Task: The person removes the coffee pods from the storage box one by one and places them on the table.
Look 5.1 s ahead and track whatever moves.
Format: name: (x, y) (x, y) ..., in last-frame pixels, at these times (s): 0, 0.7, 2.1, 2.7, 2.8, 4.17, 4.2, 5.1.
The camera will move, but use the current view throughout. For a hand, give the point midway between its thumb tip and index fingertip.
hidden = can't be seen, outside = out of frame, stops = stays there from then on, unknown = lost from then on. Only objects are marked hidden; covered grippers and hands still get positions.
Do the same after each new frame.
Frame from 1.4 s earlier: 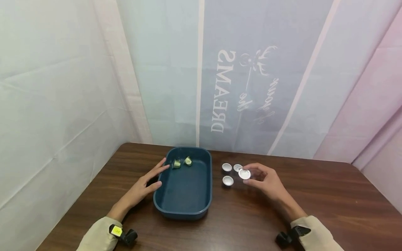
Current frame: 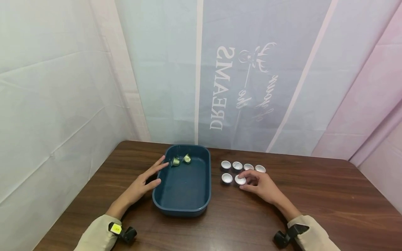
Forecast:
right hand: (244, 185) (244, 185) (247, 176) (225, 167) (220, 167) (180, 161) (179, 162) (175, 165)

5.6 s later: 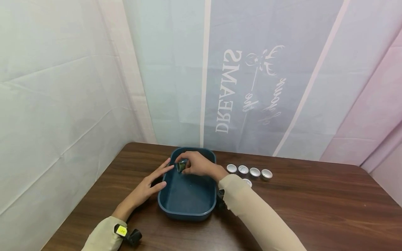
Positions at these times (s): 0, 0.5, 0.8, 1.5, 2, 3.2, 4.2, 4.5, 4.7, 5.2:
green coffee pod with silver lid: (181, 167) (182, 170) (182, 172) (182, 173) (180, 172) (202, 159) (239, 161) (249, 165) (257, 168) (262, 177)
right hand: (181, 169) (181, 173) (181, 175) (181, 177) (181, 174) (205, 162) (243, 165) (254, 169) (261, 172) (267, 181)

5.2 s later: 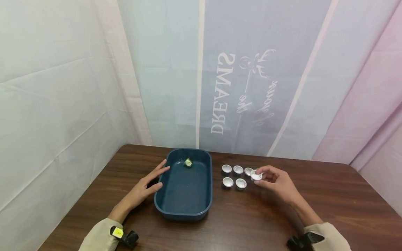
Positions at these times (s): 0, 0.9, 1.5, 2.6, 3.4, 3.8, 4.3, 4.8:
green coffee pod with silver lid: (256, 176) (254, 185) stops
right hand: (261, 180) (258, 190) (258, 190) (259, 190) (262, 183) (253, 177) (234, 170) (220, 163)

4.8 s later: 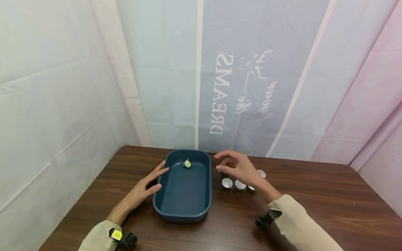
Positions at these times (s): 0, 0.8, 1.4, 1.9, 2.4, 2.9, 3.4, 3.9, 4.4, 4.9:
green coffee pod with silver lid: (187, 164) (187, 164) (187, 164) (187, 164) (186, 165) (184, 173) (182, 177) (183, 179) (182, 179) (181, 177)
right hand: (219, 164) (200, 164) (190, 163) (187, 162) (185, 164) (183, 174) (182, 180) (183, 182) (183, 183) (183, 179)

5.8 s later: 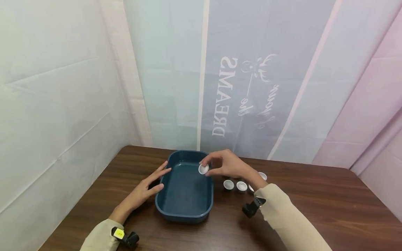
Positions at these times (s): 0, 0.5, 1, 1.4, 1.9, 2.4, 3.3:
green coffee pod with silver lid: (203, 169) (222, 169) (241, 171) (255, 174) (268, 179) (270, 185) (267, 188)
right hand: (207, 173) (226, 173) (246, 175) (261, 179) (274, 183) (276, 189) (272, 192)

